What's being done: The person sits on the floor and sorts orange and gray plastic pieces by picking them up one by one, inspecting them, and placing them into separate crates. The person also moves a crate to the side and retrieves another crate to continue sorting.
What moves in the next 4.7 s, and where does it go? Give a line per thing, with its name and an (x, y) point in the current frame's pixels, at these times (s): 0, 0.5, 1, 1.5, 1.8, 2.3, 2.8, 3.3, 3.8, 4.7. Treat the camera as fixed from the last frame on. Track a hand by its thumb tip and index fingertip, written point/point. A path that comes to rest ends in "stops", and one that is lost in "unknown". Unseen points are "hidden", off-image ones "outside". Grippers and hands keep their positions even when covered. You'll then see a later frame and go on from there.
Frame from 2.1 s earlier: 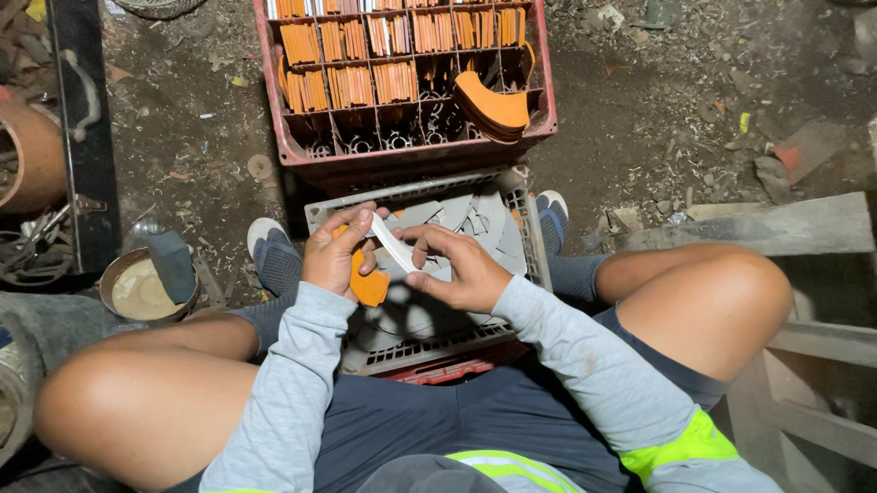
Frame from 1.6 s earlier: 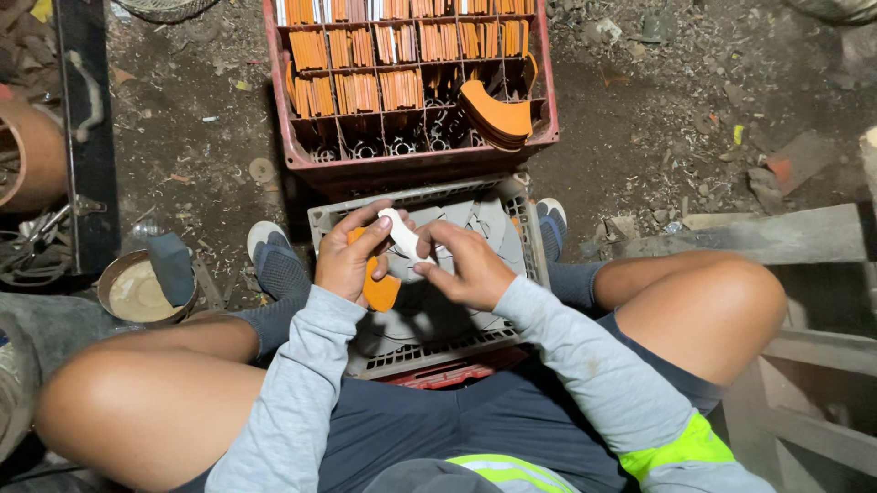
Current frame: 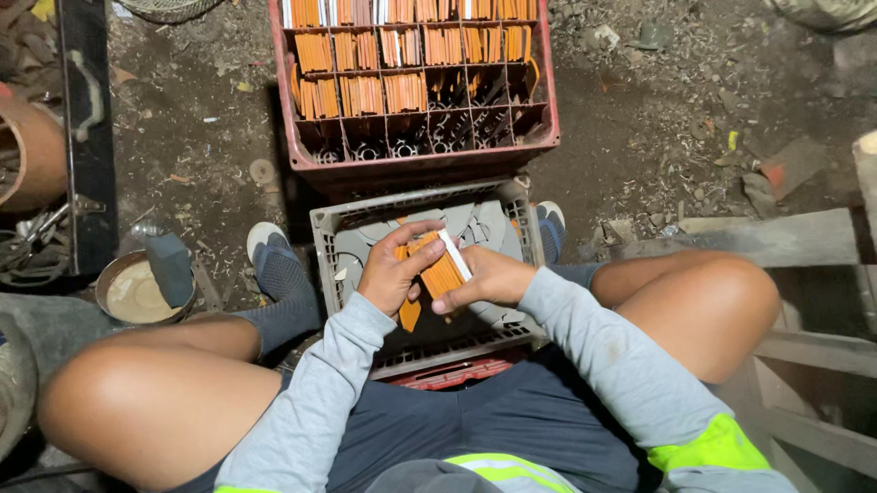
white curved plastic pieces: (455, 255) (441, 264) (411, 231) (513, 98) (497, 86) hidden hidden hidden (462, 100) (462, 100)
thick stack of orange curved pieces: (438, 267) (427, 271) (407, 252) (482, 96) (469, 90) (443, 92) (446, 94) (446, 98) stops
thin bunch of orange curved pieces: (408, 299) (398, 301) (390, 287) (378, 290) (380, 295) (381, 294) (343, 282) (330, 283) hidden hidden
left hand: (440, 243)/(444, 224) (418, 238)/(422, 226) (377, 219)/(388, 212) (383, 219)/(398, 214) (394, 230)/(402, 222) (401, 236)/(407, 225) (349, 220)/(356, 213) (313, 216)/(327, 216) (462, 330)/(473, 299) (466, 329)/(478, 321)
right hand: (436, 314)/(429, 293) (424, 304)/(428, 254) (418, 287)/(431, 228) (490, 105)/(517, 101) (475, 92)/(510, 99) (431, 91)/(468, 87) (425, 91)/(479, 74) (429, 90)/(468, 43) (542, 243)/(548, 222) (571, 236)/(575, 216)

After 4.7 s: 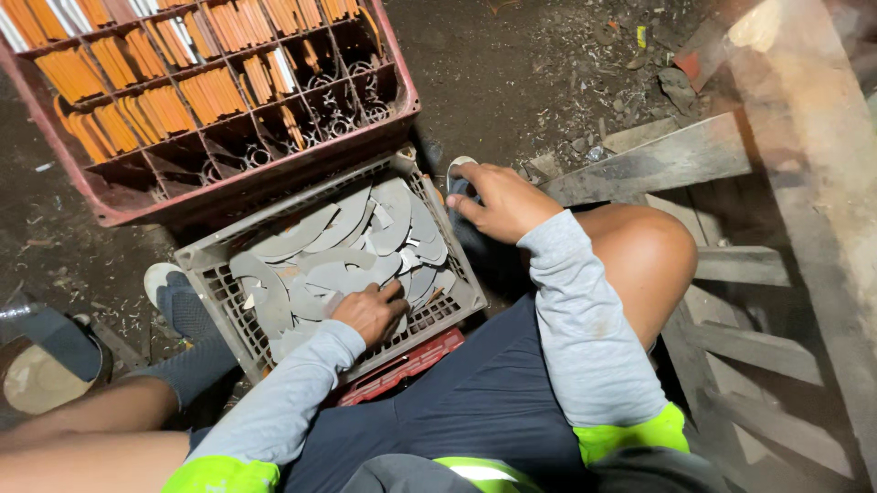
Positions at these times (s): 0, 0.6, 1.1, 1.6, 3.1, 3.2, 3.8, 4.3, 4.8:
thin bunch of orange curved pieces: hidden (321, 265) (310, 258) (305, 260) (295, 276) (297, 279) (294, 277) (304, 249) (296, 268)
left hand: (390, 318)/(403, 306) (278, 218)/(300, 196) (257, 225)/(278, 207) (260, 258)/(272, 232) (231, 260)/(250, 237) (235, 260)/(253, 236) (229, 266)/(246, 239) (225, 258)/(241, 246) (232, 260)/(248, 235)
right hand: (452, 202)/(456, 176) (329, 308)/(329, 264) (315, 294)/(307, 284) (312, 290)/(290, 300) (287, 337)/(276, 290) (288, 340)/(279, 291) (287, 337)/(279, 269) (315, 263)/(328, 264) (286, 322)/(276, 283)

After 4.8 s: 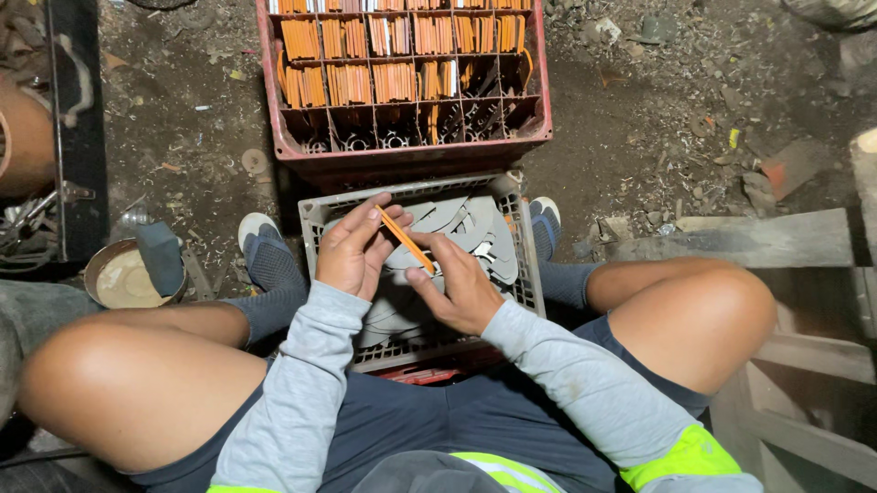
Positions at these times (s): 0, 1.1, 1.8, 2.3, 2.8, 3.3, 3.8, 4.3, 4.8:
thin bunch of orange curved pieces: (406, 240) (427, 232) (412, 297) (412, 291) (408, 284) (416, 231) (401, 246) (412, 245) (422, 216)
left hand: (373, 213)/(388, 198) (313, 212)/(316, 205) (332, 232)/(303, 214) (399, 288)/(388, 271) (401, 275)/(391, 274) (392, 219)/(397, 202) (384, 211)/(392, 205) stops
right hand: (413, 273)/(415, 238) (444, 263)/(448, 241) (528, 218)/(541, 210) (432, 315)/(434, 268) (431, 301)/(432, 282) (422, 262)/(423, 230) (410, 279)/(413, 250) (414, 267)/(421, 243) (441, 231)/(446, 218)

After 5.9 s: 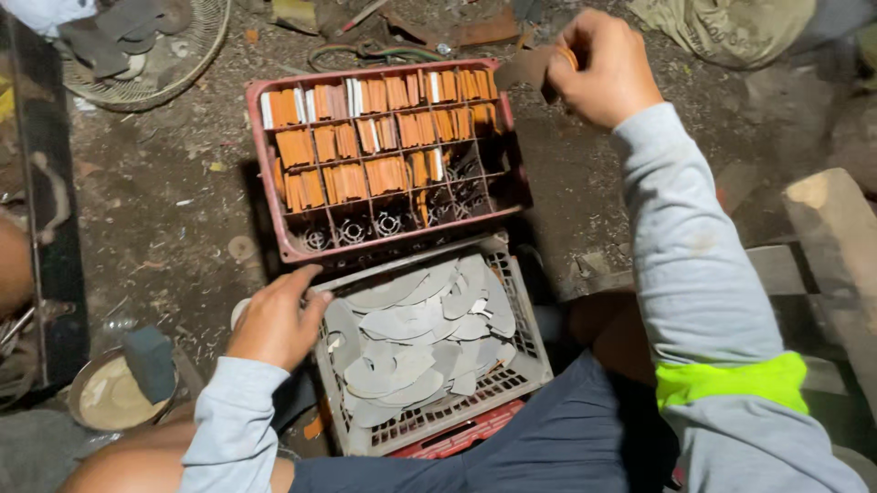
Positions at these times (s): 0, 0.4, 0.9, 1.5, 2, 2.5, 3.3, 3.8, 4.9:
thin bunch of orange curved pieces: (534, 67) (453, 129) (286, 144) hidden hidden hidden hidden hidden hidden
red divided crate of sorted orange pieces: (388, 157) (388, 157) (388, 157) (388, 157) (388, 157) (388, 157) (387, 162) (469, 20) (574, 128)
left hand: (323, 295)/(312, 266) (297, 262)/(273, 229) (322, 266)/(282, 236) (334, 257)/(295, 218) (303, 279)/(302, 268) (290, 250)/(287, 240) (251, 204)/(251, 206) (305, 29)/(309, 14) (525, 88)/(496, 92)
right hand: (558, 59)/(570, 54) (471, 125)/(481, 115) (283, 166)/(304, 145) (282, 173)/(287, 159) (267, 178)/(264, 136) (286, 183)/(284, 130) (490, 152)/(496, 137) (572, 55)/(578, 45) (600, 189)/(606, 196)

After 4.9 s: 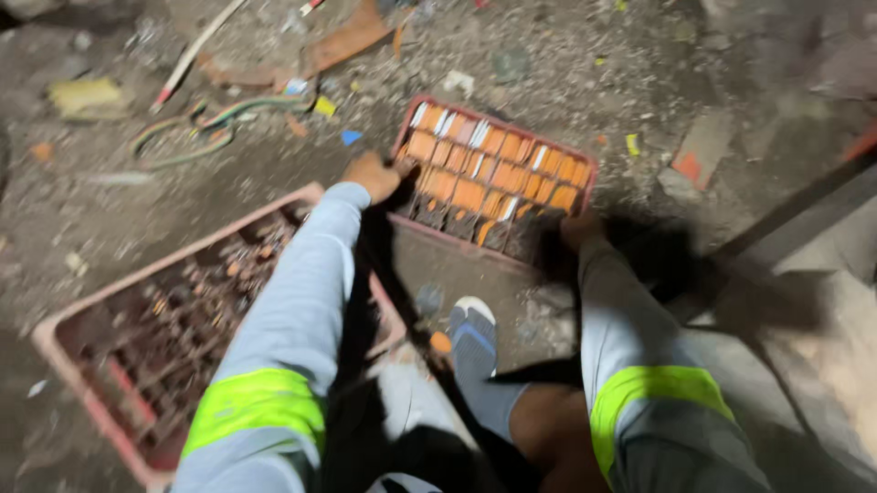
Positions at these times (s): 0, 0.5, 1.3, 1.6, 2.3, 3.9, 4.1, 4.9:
red divided crate of sorted orange pieces: (493, 181) (556, 264) stops
left hand: (411, 163)/(385, 168) outside outside outside outside unknown
right hand: (552, 226)/(564, 228) (558, 214)/(559, 205) outside outside outside outside unknown

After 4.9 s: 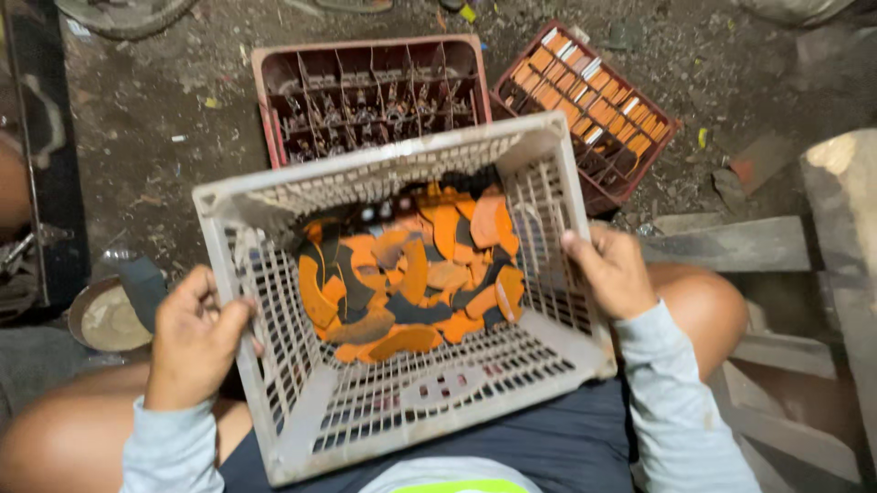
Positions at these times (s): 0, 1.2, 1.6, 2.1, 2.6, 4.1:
gray basket of gray pieces: hidden hidden (374, 357) (371, 311) (290, 333) (300, 285)
white basket of orange and black pieces: (408, 290) (423, 312) (490, 237) (582, 169) (656, 184) (637, 281)
left hand: (251, 300)/(248, 293) (270, 278)/(272, 283) (305, 299)/(298, 298) (268, 310)/(258, 300) (292, 310)/(283, 304) (378, 235)/(395, 222)
right hand: (570, 240)/(572, 260) (576, 269)/(568, 268) (652, 216)/(646, 230) (750, 204)/(733, 208) (803, 229)/(788, 230) (793, 269)/(774, 252)

